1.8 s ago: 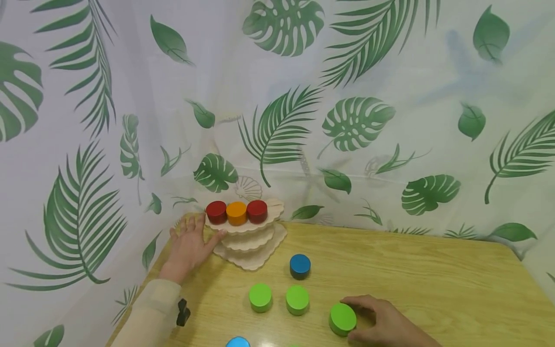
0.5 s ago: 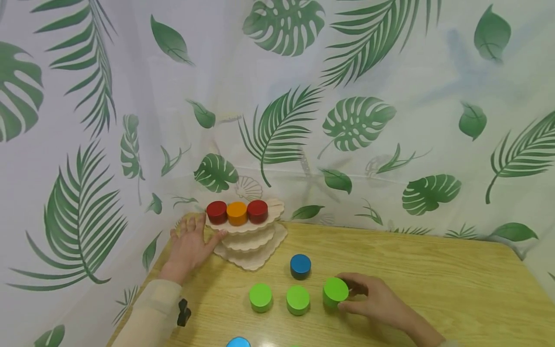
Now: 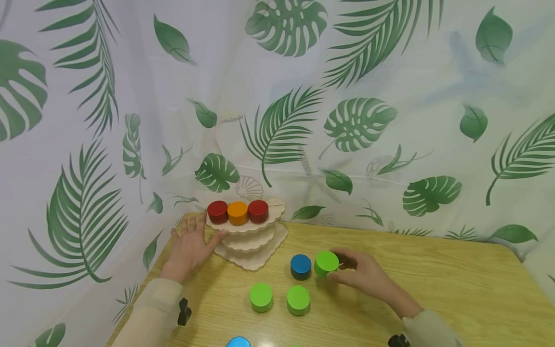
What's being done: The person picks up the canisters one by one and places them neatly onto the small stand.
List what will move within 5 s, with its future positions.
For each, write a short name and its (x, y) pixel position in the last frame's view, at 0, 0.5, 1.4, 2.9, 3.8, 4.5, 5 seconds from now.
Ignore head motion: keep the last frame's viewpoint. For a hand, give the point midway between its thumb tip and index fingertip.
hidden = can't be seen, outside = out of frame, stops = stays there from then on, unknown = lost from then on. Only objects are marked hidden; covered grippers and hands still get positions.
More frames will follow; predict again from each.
green canister: (327, 264) (312, 238) (286, 212) (278, 203) stops
right hand: (331, 255) (317, 232) (294, 210) (286, 200) (288, 199) (304, 220) (306, 243)

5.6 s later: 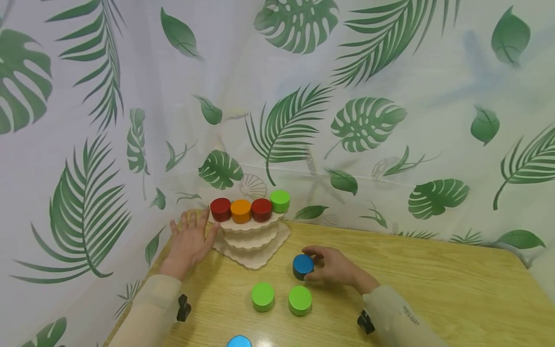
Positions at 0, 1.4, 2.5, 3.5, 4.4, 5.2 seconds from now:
blue canister: (303, 267) (274, 246) (254, 241) (246, 239) (237, 236) (236, 236)
right hand: (310, 256) (282, 242) (265, 234) (260, 238) (255, 237) (257, 242)

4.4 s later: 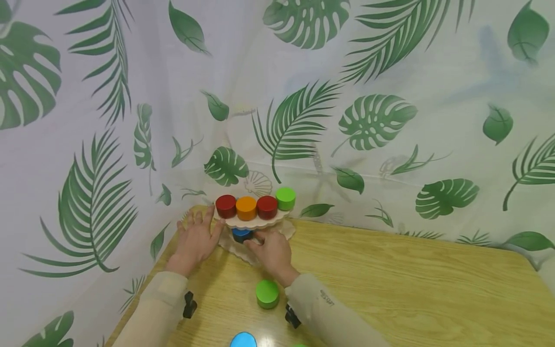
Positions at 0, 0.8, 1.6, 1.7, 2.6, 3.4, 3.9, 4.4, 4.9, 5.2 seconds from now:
green canister: (303, 299) (303, 299) (303, 299) (303, 299) (303, 299) (305, 299) (303, 294) (289, 272) (277, 256) (273, 251)
right hand: (259, 234) (262, 239) (294, 258) (298, 261) (314, 282) (311, 286) (309, 281) (296, 262) (285, 249) (282, 245)

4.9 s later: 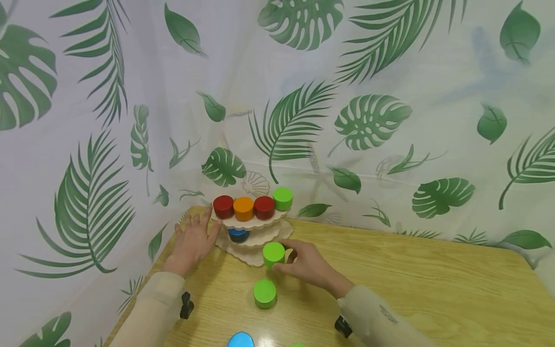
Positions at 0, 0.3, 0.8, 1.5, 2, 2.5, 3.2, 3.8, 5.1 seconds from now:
green canister: (274, 255) (270, 251) (265, 249) (259, 245) (258, 242) (258, 240) (257, 238) (257, 235) (257, 233)
right hand: (282, 249) (279, 245) (274, 243) (268, 239) (268, 237) (269, 235) (269, 233) (269, 231) (272, 229)

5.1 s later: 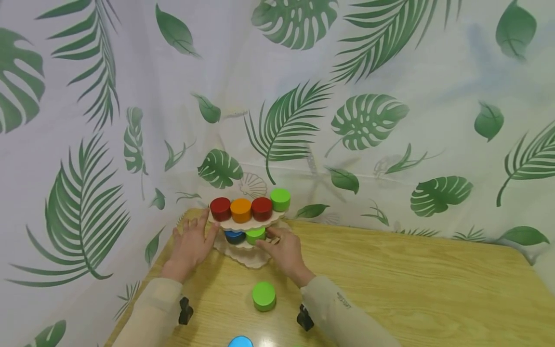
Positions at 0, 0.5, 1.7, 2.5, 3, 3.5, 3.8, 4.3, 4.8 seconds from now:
blue canister: hidden hidden hidden hidden hidden hidden outside (334, 324) (318, 286)
right hand: (270, 230) (275, 233) (331, 300) (351, 334) unknown

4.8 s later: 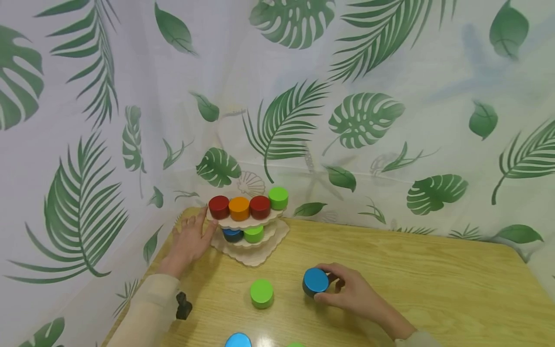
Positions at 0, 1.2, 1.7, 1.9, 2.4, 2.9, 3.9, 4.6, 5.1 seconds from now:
blue canister: (316, 283) (291, 245) (285, 239) (283, 236) (279, 232) (277, 231) (274, 228) stops
right hand: (320, 272) (297, 238) (291, 232) (290, 230) (285, 227) (283, 226) (287, 223) (284, 220) (287, 225)

